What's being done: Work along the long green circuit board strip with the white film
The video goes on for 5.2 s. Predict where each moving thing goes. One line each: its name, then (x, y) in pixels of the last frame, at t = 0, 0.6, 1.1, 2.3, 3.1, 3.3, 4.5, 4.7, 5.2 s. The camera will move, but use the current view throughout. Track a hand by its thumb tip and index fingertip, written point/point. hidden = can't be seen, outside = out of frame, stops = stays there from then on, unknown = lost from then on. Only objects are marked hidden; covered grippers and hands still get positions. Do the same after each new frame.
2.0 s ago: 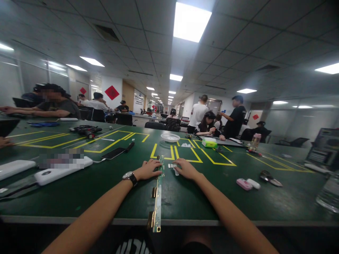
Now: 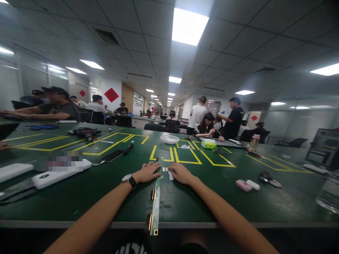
long green circuit board strip: (157, 195) (157, 195) (158, 194) (179, 163) (146, 199) (146, 199) (151, 199) stops
white film ribbon: (169, 173) (168, 174) (173, 176) (200, 174) (195, 170) (194, 169) (165, 177) stops
right hand: (172, 172)/(167, 171) (172, 173)/(165, 172) (173, 173)/(163, 172) (198, 166)/(195, 166) (191, 163)/(190, 163) (197, 167)/(196, 167) (168, 175)/(161, 174) stops

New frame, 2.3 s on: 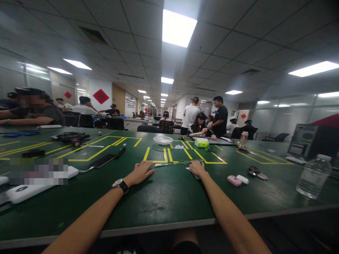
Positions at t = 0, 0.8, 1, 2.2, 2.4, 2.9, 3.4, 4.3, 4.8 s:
long green circuit board strip: (172, 164) (139, 203) (139, 202) (144, 202) (143, 203) (143, 202) (143, 201) (168, 165) (173, 163)
white film ribbon: (193, 173) (188, 169) (187, 168) (158, 179) (158, 179) (158, 179) (158, 178) (183, 170) (192, 173)
left hand: (153, 170)/(156, 164) (154, 175)/(157, 171) (150, 175)/(156, 170) (150, 177)/(155, 167) (152, 177)/(154, 168) (153, 178)/(154, 169) (153, 177)/(155, 162) (153, 173)/(156, 161) (153, 173)/(156, 162)
right hand: (191, 165)/(189, 165) (184, 163)/(183, 163) (190, 166)/(189, 166) (161, 177)/(154, 176) (162, 176)/(155, 176) (163, 176)/(154, 175) (163, 176)/(153, 175) (187, 165)/(185, 164) (191, 166)/(189, 163)

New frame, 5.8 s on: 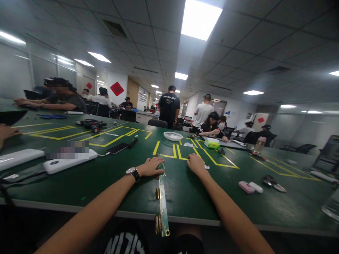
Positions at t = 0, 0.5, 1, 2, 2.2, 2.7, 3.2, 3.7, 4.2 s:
long green circuit board strip: (163, 194) (162, 193) (162, 193) (162, 193) (161, 193) (160, 193) (159, 193) (158, 192) (161, 185)
white film ribbon: (206, 167) (178, 168) (170, 172) (172, 172) (171, 172) (171, 173) (173, 173) (174, 173) hidden
right hand: (189, 160)/(188, 160) (179, 167)/(176, 166) (172, 170)/(166, 169) (173, 171)/(165, 170) (172, 170)/(165, 169) (174, 171)/(165, 170) (174, 171)/(164, 169) (173, 171)/(164, 170) (177, 167)/(169, 165)

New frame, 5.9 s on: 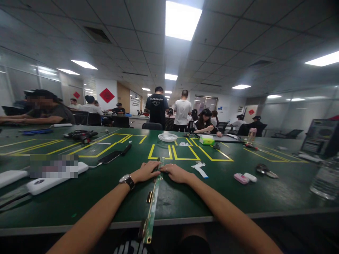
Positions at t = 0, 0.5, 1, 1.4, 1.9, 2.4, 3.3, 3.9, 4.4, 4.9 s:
white film ribbon: (200, 169) (200, 170) (170, 177) (168, 178) (169, 178) (169, 179) (168, 180) (170, 180) (169, 180) (173, 179)
right hand: (170, 174)/(157, 173) (198, 162)/(199, 161) (168, 172)/(167, 172) (166, 173)/(165, 172) (164, 172)/(163, 172) (164, 172)/(163, 172) (164, 171)/(163, 171) (164, 173)/(162, 173) (164, 172)/(163, 173) (167, 170)/(162, 171)

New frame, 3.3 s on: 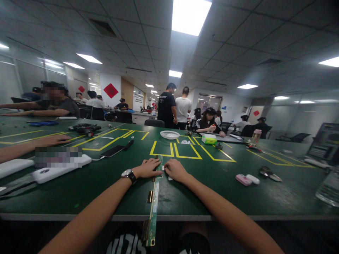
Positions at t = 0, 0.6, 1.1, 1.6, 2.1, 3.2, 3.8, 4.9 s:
long green circuit board strip: (155, 198) (154, 197) (154, 197) (158, 193) (179, 160) (174, 168) (160, 197) (159, 197)
white film ribbon: (169, 177) (171, 177) (171, 177) (175, 176) (196, 165) hidden (195, 165) (169, 175)
left hand: (162, 172)/(163, 162) (162, 172)/(163, 162) (162, 172)/(163, 162) (162, 169)/(162, 156) (160, 166)/(162, 157) (161, 166)/(163, 159) (161, 171)/(162, 162) (161, 172)/(162, 163)
right hand: (166, 168)/(165, 168) (166, 169)/(164, 169) (166, 169)/(164, 170) (169, 167)/(163, 168) (200, 160)/(197, 160) (194, 162)/(186, 159) (195, 157)/(195, 157) (167, 168)/(165, 167)

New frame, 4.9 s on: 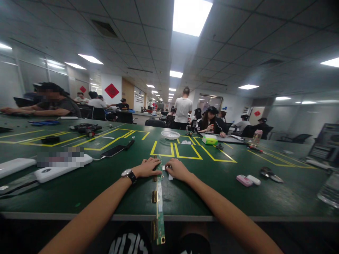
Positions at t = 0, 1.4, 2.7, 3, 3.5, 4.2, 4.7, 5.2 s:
long green circuit board strip: (159, 198) (161, 188) (179, 170) (164, 192) (164, 193) stops
white film ribbon: (169, 175) (178, 173) hidden (205, 167) (198, 165) (173, 173) stops
left hand: (162, 173)/(163, 163) (161, 163)/(162, 155) (161, 166)/(163, 159) (162, 171)/(165, 162) (163, 172)/(164, 164) stops
right hand: (167, 169)/(166, 168) (173, 166)/(166, 166) (196, 163)/(188, 159) (171, 171)/(161, 167) (199, 161)/(198, 162) (171, 167)/(169, 167) stops

